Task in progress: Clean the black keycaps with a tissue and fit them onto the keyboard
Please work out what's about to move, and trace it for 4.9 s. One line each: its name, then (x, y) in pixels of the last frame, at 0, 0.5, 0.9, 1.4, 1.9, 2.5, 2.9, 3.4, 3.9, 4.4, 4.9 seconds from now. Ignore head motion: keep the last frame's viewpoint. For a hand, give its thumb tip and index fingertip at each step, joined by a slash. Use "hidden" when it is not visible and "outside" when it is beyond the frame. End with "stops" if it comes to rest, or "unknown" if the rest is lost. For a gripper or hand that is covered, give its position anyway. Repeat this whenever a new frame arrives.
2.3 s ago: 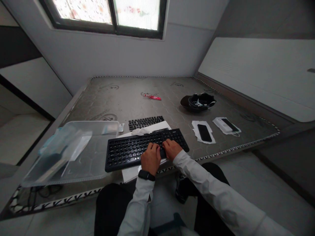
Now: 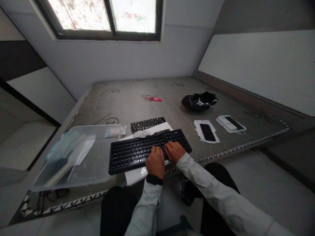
right hand: (166, 148)/(166, 149) (166, 149)/(166, 149) (166, 149)/(166, 149) (166, 148)/(166, 149) (166, 149)/(166, 150) (167, 148)/(166, 148) (167, 148)/(166, 148) (168, 150)/(166, 149) (165, 149)/(166, 149) (167, 149)/(166, 150) (168, 154)/(166, 151)

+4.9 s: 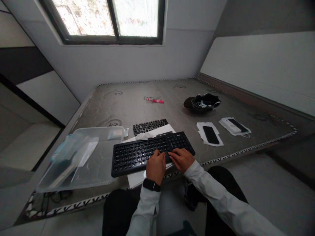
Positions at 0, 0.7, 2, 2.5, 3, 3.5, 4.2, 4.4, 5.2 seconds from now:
long black keycap: hidden (166, 125) (166, 125) (168, 126) (170, 127) (166, 136) (143, 144) (134, 146) (139, 153)
left hand: (164, 155)/(166, 157) (163, 154)/(164, 151) unknown
right hand: (171, 157)/(168, 154) (175, 150)/(173, 145) (173, 126)/(171, 124) (171, 126)/(171, 126) (173, 127)/(174, 126) (171, 137)/(171, 136) (147, 147)/(146, 142) (146, 138)/(145, 131) (141, 157)/(134, 147)

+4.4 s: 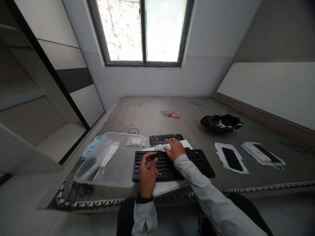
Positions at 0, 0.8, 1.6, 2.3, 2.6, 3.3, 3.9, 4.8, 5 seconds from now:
white tissue: (163, 147) (167, 150) (180, 159) (197, 177) (197, 173) (203, 177) (205, 178) (198, 173) (200, 174)
long black keycap: (157, 153) (163, 161) (165, 157) (196, 178) (199, 180) (200, 181) (197, 178) stops
left hand: (157, 158)/(154, 154) (166, 162)/(168, 157) (168, 160)/(169, 156) (199, 185)/(201, 179) (202, 186)/(204, 178) (207, 188)/(206, 187) (205, 185)/(201, 181) (201, 184)/(204, 176) (203, 182)/(203, 175)
right hand: (166, 149)/(166, 142) (168, 164)/(162, 154) (187, 171)/(180, 166) (213, 187)/(201, 172) (212, 185)/(204, 176) (211, 182)/(207, 179) (216, 180)/(210, 176) (207, 181)/(202, 170) (208, 182)/(204, 175)

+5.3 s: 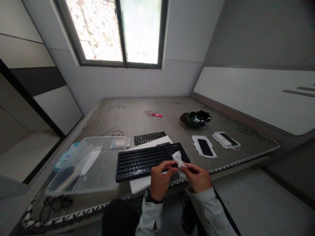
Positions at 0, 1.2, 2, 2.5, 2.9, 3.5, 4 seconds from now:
white tissue: (179, 163) (175, 172) (177, 172) (178, 172) (178, 175) (178, 173) (178, 167)
long black keycap: (175, 165) (170, 172) hidden hidden hidden (170, 171) hidden
left hand: (177, 168)/(176, 163) (179, 177)/(175, 173) (176, 174)/(176, 171) (175, 174)/(175, 171) (176, 175)/(176, 173) (174, 174)/(173, 170) (173, 171)/(171, 169)
right hand: (181, 166)/(180, 163) (178, 173)/(175, 170) (176, 173)/(174, 166) (176, 175)/(172, 166) (175, 173)/(171, 171) (175, 173)/(175, 169) (176, 171)/(178, 169)

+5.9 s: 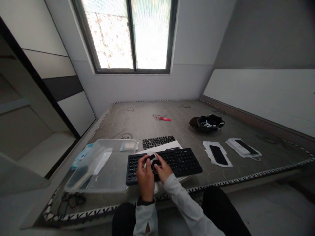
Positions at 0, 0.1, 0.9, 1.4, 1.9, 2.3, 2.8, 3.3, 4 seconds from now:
long black keycap: (154, 164) (154, 159) (186, 177) (189, 177) (188, 177) (183, 176) (186, 183) (179, 170) (174, 166)
left hand: (149, 160)/(149, 157) (151, 160)/(152, 157) (186, 179)/(188, 170) (188, 180)/(189, 175) (187, 180)/(189, 178) (182, 179)/(184, 175) (183, 181)/(185, 178) (166, 167)/(168, 166) (165, 168)/(167, 168)
right hand: (156, 165)/(155, 156) (161, 166)/(159, 159) (188, 184)/(188, 182) (191, 178)/(191, 176) (190, 177)/(187, 175) (186, 180)/(184, 174) (184, 186)/(183, 180) (178, 174)/(177, 168) (176, 168)/(173, 165)

